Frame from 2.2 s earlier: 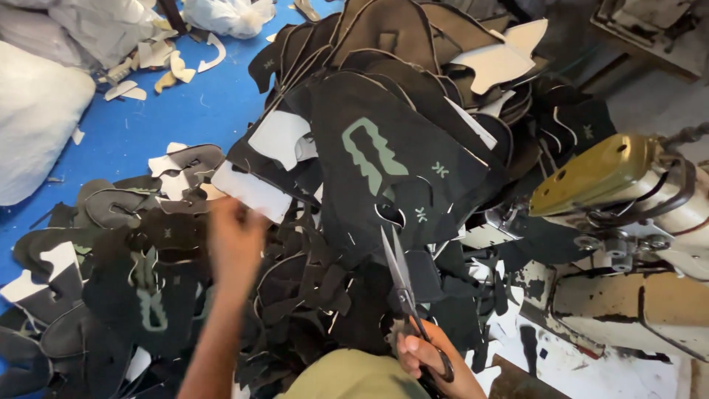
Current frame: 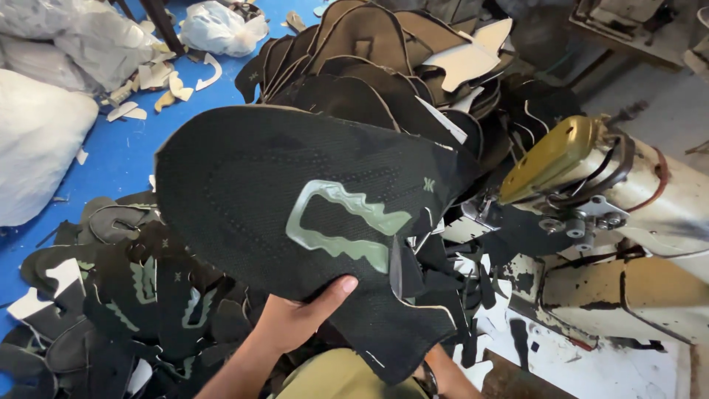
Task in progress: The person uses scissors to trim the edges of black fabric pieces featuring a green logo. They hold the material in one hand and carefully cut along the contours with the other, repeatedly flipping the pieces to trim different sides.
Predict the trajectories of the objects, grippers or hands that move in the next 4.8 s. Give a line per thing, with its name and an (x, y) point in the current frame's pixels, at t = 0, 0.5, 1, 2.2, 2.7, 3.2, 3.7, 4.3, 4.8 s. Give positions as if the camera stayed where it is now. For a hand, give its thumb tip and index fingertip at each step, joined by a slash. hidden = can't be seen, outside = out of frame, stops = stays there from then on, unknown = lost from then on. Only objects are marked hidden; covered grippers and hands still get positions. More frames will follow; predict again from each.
black fabric shoe upper with green logo: (321, 216) (324, 210) (326, 227) (348, 233) (344, 229) (355, 252) (356, 254) (352, 244) (355, 257)
left hand: (349, 285)/(347, 264) (339, 275)/(338, 252) (336, 277)/(335, 261) (318, 270)/(320, 255) (316, 266)/(319, 249) (328, 278)/(331, 257) (331, 286)/(336, 274) (324, 269)/(327, 253) (326, 276)/(330, 254)

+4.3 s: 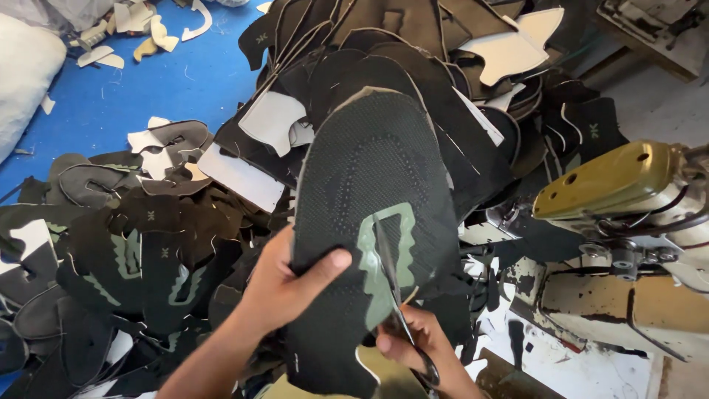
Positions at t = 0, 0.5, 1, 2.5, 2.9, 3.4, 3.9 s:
metal scissors: (395, 297) (397, 305) (397, 302) (413, 294) (414, 284) (409, 261) (402, 278)
black fabric shoe upper with green logo: (374, 235) (378, 250) (382, 259) (381, 268) (390, 250) (394, 243) (391, 252)
left hand: (345, 260)/(346, 243) (348, 269)/(351, 244) (355, 281)/(361, 263) (338, 275)/(341, 227) (344, 271)/(349, 224) (349, 270)/(353, 209) (356, 293)/(355, 223)
right hand: (382, 341)/(383, 336) (382, 356)/(374, 325) (388, 352)/(369, 308) (404, 356)/(392, 301) (429, 329)/(413, 270) (436, 310)/(417, 274) (408, 319)/(382, 287)

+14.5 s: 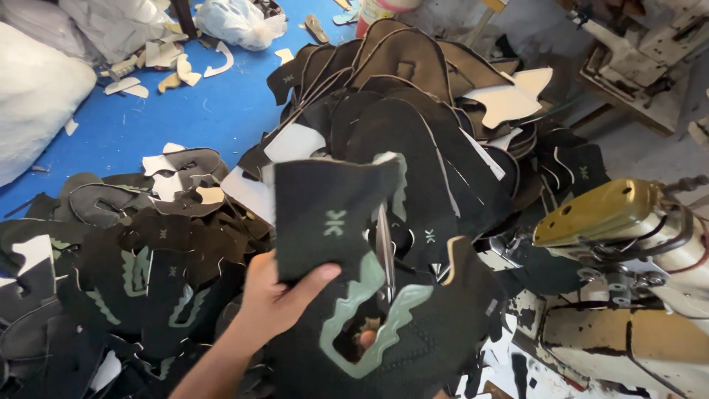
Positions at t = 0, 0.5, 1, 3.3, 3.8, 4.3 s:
metal scissors: hidden (351, 346) (393, 320) hidden hidden hidden
black fabric shoe upper with green logo: (366, 299) (105, 263) (78, 319) stops
black fabric shoe upper with green logo: (404, 166) (404, 166) (404, 166) (359, 215) (353, 215) (375, 235)
left hand: (334, 272)/(333, 254) (133, 264)/(99, 249) (377, 205)/(339, 168) (365, 285)/(363, 269) (361, 285)/(360, 267) (368, 295)/(366, 273)

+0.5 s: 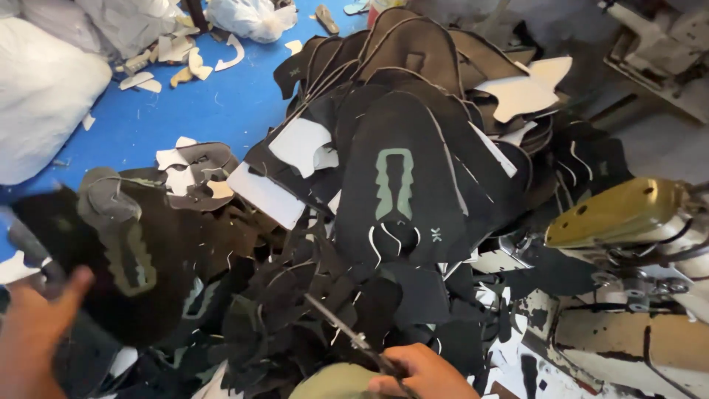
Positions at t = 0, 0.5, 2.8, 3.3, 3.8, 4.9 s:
metal scissors: (360, 341) (403, 316) hidden hidden hidden (401, 316)
black fabric shoe upper with green logo: (116, 260) (92, 314) stops
black fabric shoe upper with green logo: (397, 177) (397, 177) (357, 213) (351, 214) (374, 233) (383, 233)
left hand: (148, 260)/(117, 246) (385, 200)/(347, 163) (372, 281)/(370, 265) (367, 281)/(366, 263) (374, 292)/(373, 269) (352, 265)/(351, 245)
right hand: (372, 392)/(399, 388) (402, 357)/(410, 369) unknown

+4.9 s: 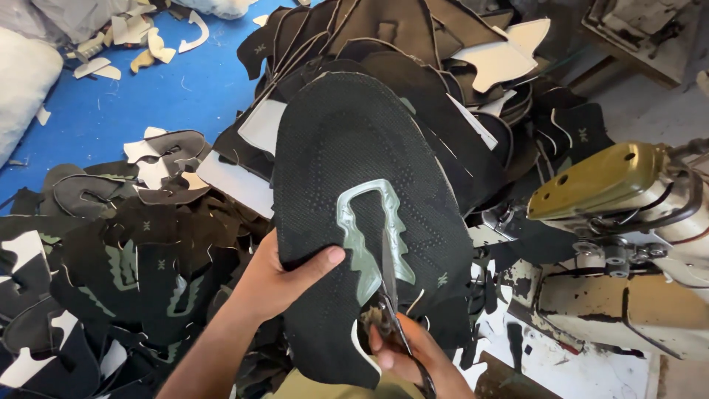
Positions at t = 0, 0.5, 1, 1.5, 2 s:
black fabric shoe upper with green logo: (366, 219) (364, 220) (379, 242) stops
left hand: (335, 254)/(333, 232) (331, 252)/(330, 225) (346, 263)/(344, 238) (349, 268)/(349, 242) (357, 279)/(355, 252)

